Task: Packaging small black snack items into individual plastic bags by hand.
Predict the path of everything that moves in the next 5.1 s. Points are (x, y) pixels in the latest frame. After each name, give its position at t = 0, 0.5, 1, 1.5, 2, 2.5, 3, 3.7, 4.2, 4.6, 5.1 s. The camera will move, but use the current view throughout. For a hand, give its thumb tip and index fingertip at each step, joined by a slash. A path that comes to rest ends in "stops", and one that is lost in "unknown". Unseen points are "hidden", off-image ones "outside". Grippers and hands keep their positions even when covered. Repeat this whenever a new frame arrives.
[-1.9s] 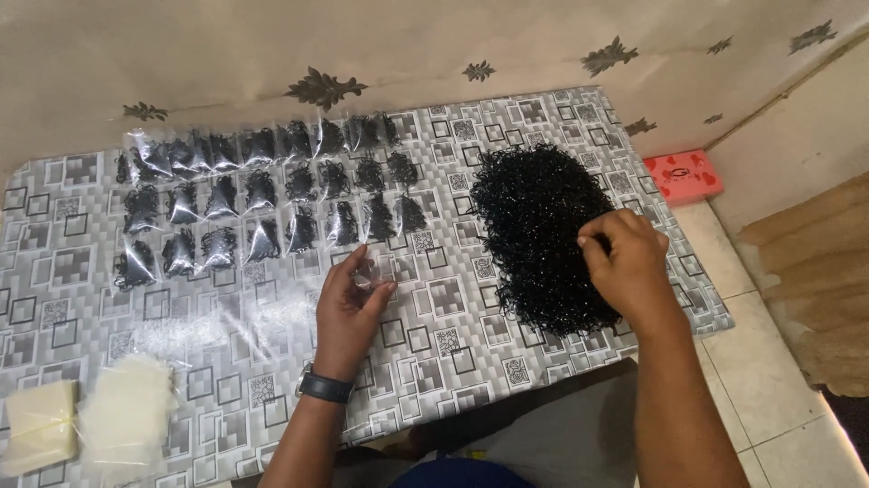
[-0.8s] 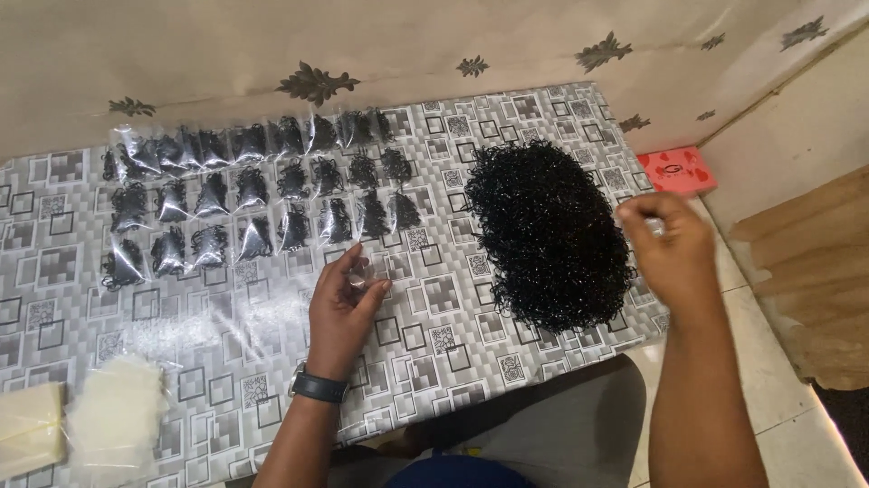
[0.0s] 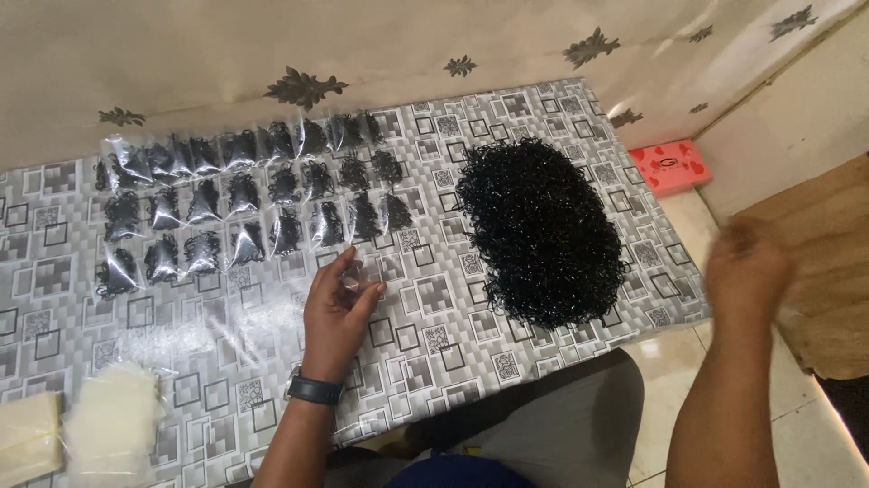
small clear plastic bag of black snacks: (352, 278) (355, 281) (372, 289) (379, 288) (376, 286) (376, 285) (375, 286) (381, 289) (375, 288) (378, 288) (383, 290)
pinch of black snack strands: hidden hidden (445, 252) (397, 266) (389, 267) hidden hidden hidden hidden hidden hidden
left hand: (379, 288)/(353, 247) (384, 291)/(355, 249) (401, 300)/(374, 254) (402, 303)/(379, 255) (401, 301)/(377, 253) (403, 300)/(377, 253) (405, 302)/(378, 254) (404, 305)/(380, 256) (405, 305)/(377, 254) (404, 306)/(378, 257) (406, 310)/(383, 259)
right hand: (737, 235)/(731, 224) (550, 269)/(549, 261) (449, 257)/(451, 242) (406, 272)/(398, 269) (402, 276)/(396, 271) (496, 239)/(506, 212) (513, 239)/(510, 232) (406, 275)/(398, 268) (450, 255)/(438, 245) (523, 243)/(520, 238) (410, 274)/(407, 264)

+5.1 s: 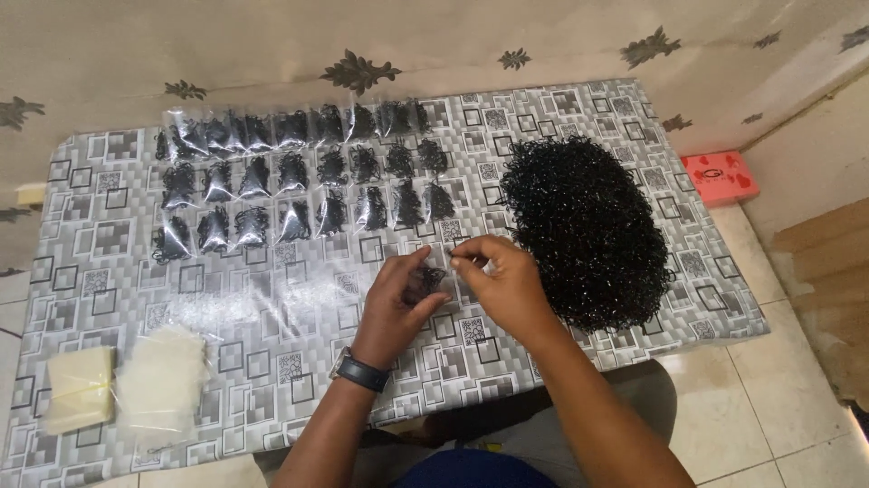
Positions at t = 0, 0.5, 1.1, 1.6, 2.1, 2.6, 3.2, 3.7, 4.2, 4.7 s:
left hand: (448, 300)/(429, 248) (446, 298)/(427, 246) (447, 298)/(428, 246) (446, 295)/(423, 244) (440, 296)/(424, 243) (436, 294)/(429, 259) (439, 293)/(429, 255) (435, 297)/(432, 254) (434, 297)/(427, 249) (429, 291)/(419, 244)
right hand: (456, 265)/(454, 254) (454, 263)/(449, 262) (454, 261)/(442, 253) (450, 258)/(438, 243) (449, 280)/(428, 243) (464, 273)/(442, 233) (551, 252)/(550, 240) (504, 250)/(501, 239) (437, 263)/(425, 257) (494, 243)/(483, 229)

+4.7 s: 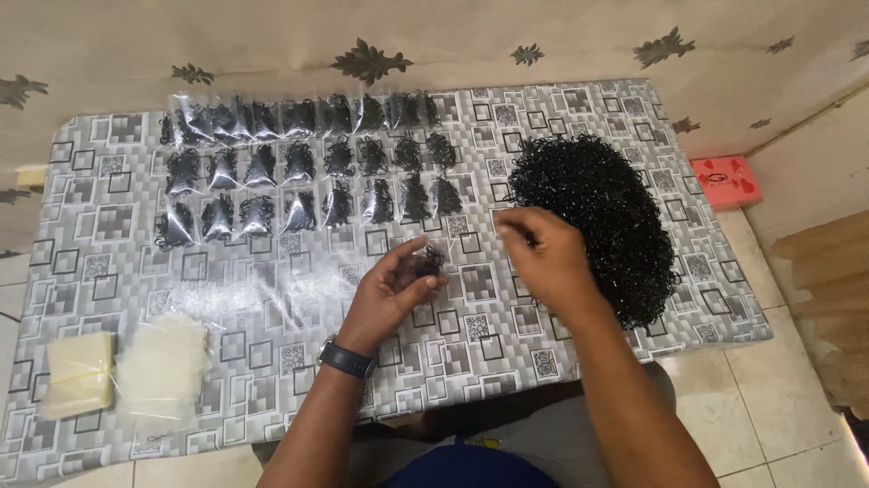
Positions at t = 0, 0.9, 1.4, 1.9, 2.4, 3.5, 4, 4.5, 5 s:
small clear plastic bag of black snacks: (422, 263) (426, 272) (423, 272) (411, 269) (412, 264) (427, 284) (434, 283) (414, 267) (404, 268)
left hand: (435, 286)/(425, 238) (438, 293)/(436, 245) (435, 294)/(433, 245) (413, 269)/(415, 242) (422, 275)/(416, 244) (441, 302)/(440, 256) (443, 303)/(441, 254) (415, 275)/(415, 240) (417, 276)/(414, 252)
right hand: (501, 239)/(490, 224) (473, 250)/(472, 239) (450, 262)/(446, 257) (487, 236)/(473, 220) (495, 266)/(495, 256) (507, 254)/(506, 243) (453, 263)/(439, 260) (470, 283)/(477, 257) (492, 281)/(485, 272)

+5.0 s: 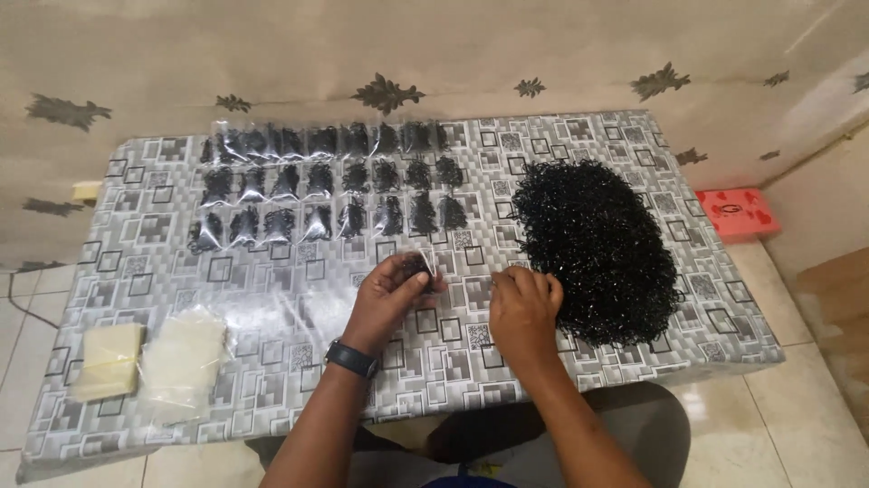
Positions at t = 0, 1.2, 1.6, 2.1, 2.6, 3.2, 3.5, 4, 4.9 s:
small clear plastic bag of black snacks: (414, 270) (430, 288) (417, 273) (403, 266) (266, 153) (270, 135) (278, 134) (271, 139) (271, 139)
left hand: (425, 277)/(424, 256) (437, 310)/(441, 258) (417, 279)/(422, 256) (409, 273)/(411, 258) (282, 160)/(254, 136) (293, 143)/(280, 126) (316, 162)/(304, 142) (388, 305)/(388, 275) (230, 382)/(195, 357)
right hand: (498, 288)/(492, 280) (446, 271)/(434, 260) (467, 311)/(456, 298) (460, 345)/(448, 327) (457, 344)/(450, 326) (454, 336)/(449, 322) (455, 337)/(449, 324) (452, 314)/(464, 277) (473, 294)/(478, 268)

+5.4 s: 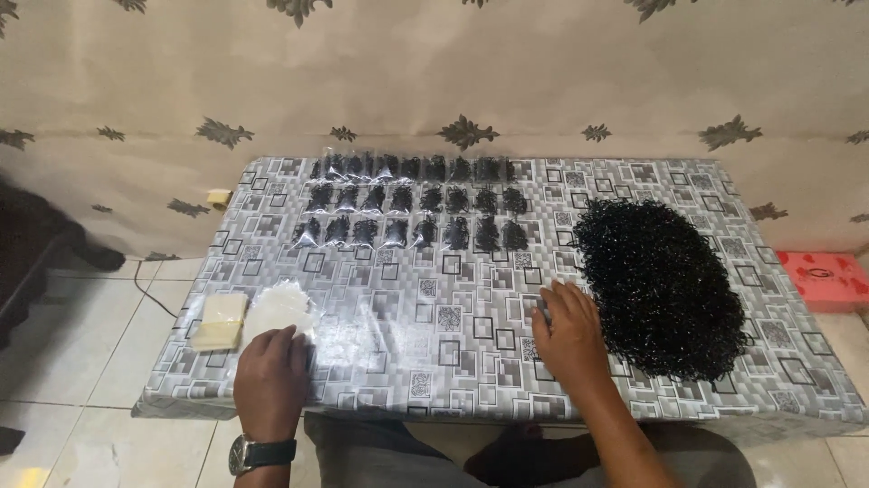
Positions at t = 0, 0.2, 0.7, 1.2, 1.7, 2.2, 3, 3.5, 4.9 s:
small clear plastic bag: (278, 312) (283, 310) (477, 318) (523, 314) (527, 318) (513, 308) (498, 276) (486, 267) (487, 272)
left hand: (300, 340)/(294, 329) (288, 334)/(287, 324) (474, 311)/(478, 303) (514, 326)/(516, 304) (515, 313)/(518, 306) (503, 317)/(500, 271) (506, 290)/(504, 253) (506, 279)/(493, 237) (506, 282)/(490, 242)
right hand: (536, 314)/(542, 290) (537, 313)/(542, 291) (527, 317)/(528, 292) (533, 323)/(532, 313) (539, 318)/(539, 313) (530, 318)/(530, 308) (561, 294)/(565, 272) (614, 276)/(616, 270) (622, 252)/(617, 262)

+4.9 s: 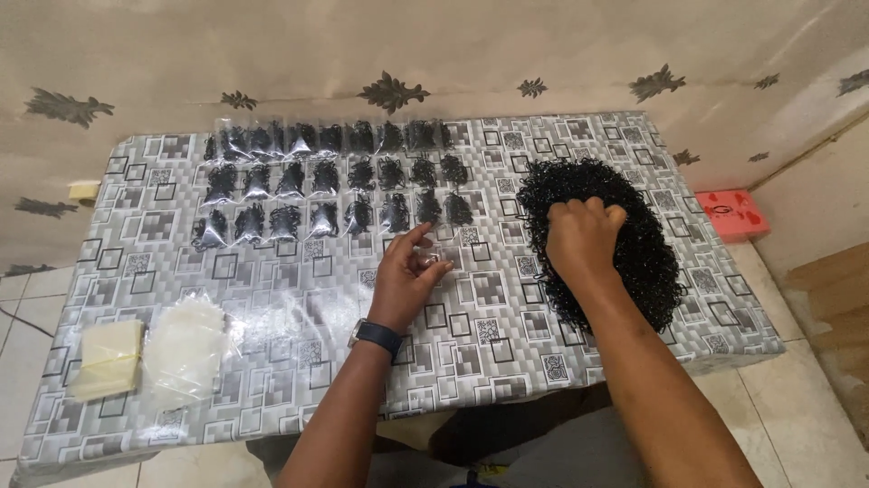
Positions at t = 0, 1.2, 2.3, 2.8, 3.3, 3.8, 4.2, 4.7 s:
small clear plastic bag: (429, 258) (437, 259) (433, 256) (439, 254) (441, 253) (447, 252) (441, 254) (430, 248)
pinch of black snack strands: hidden hidden hidden (511, 202) (455, 229) (458, 239) hidden hidden
right hand: (563, 218)/(559, 228) (463, 234)/(456, 230) (545, 203)/(533, 199) (513, 210)/(515, 196) (469, 233)/(457, 226) (467, 230)/(460, 218) (466, 227)/(457, 207) (479, 244)/(472, 234)

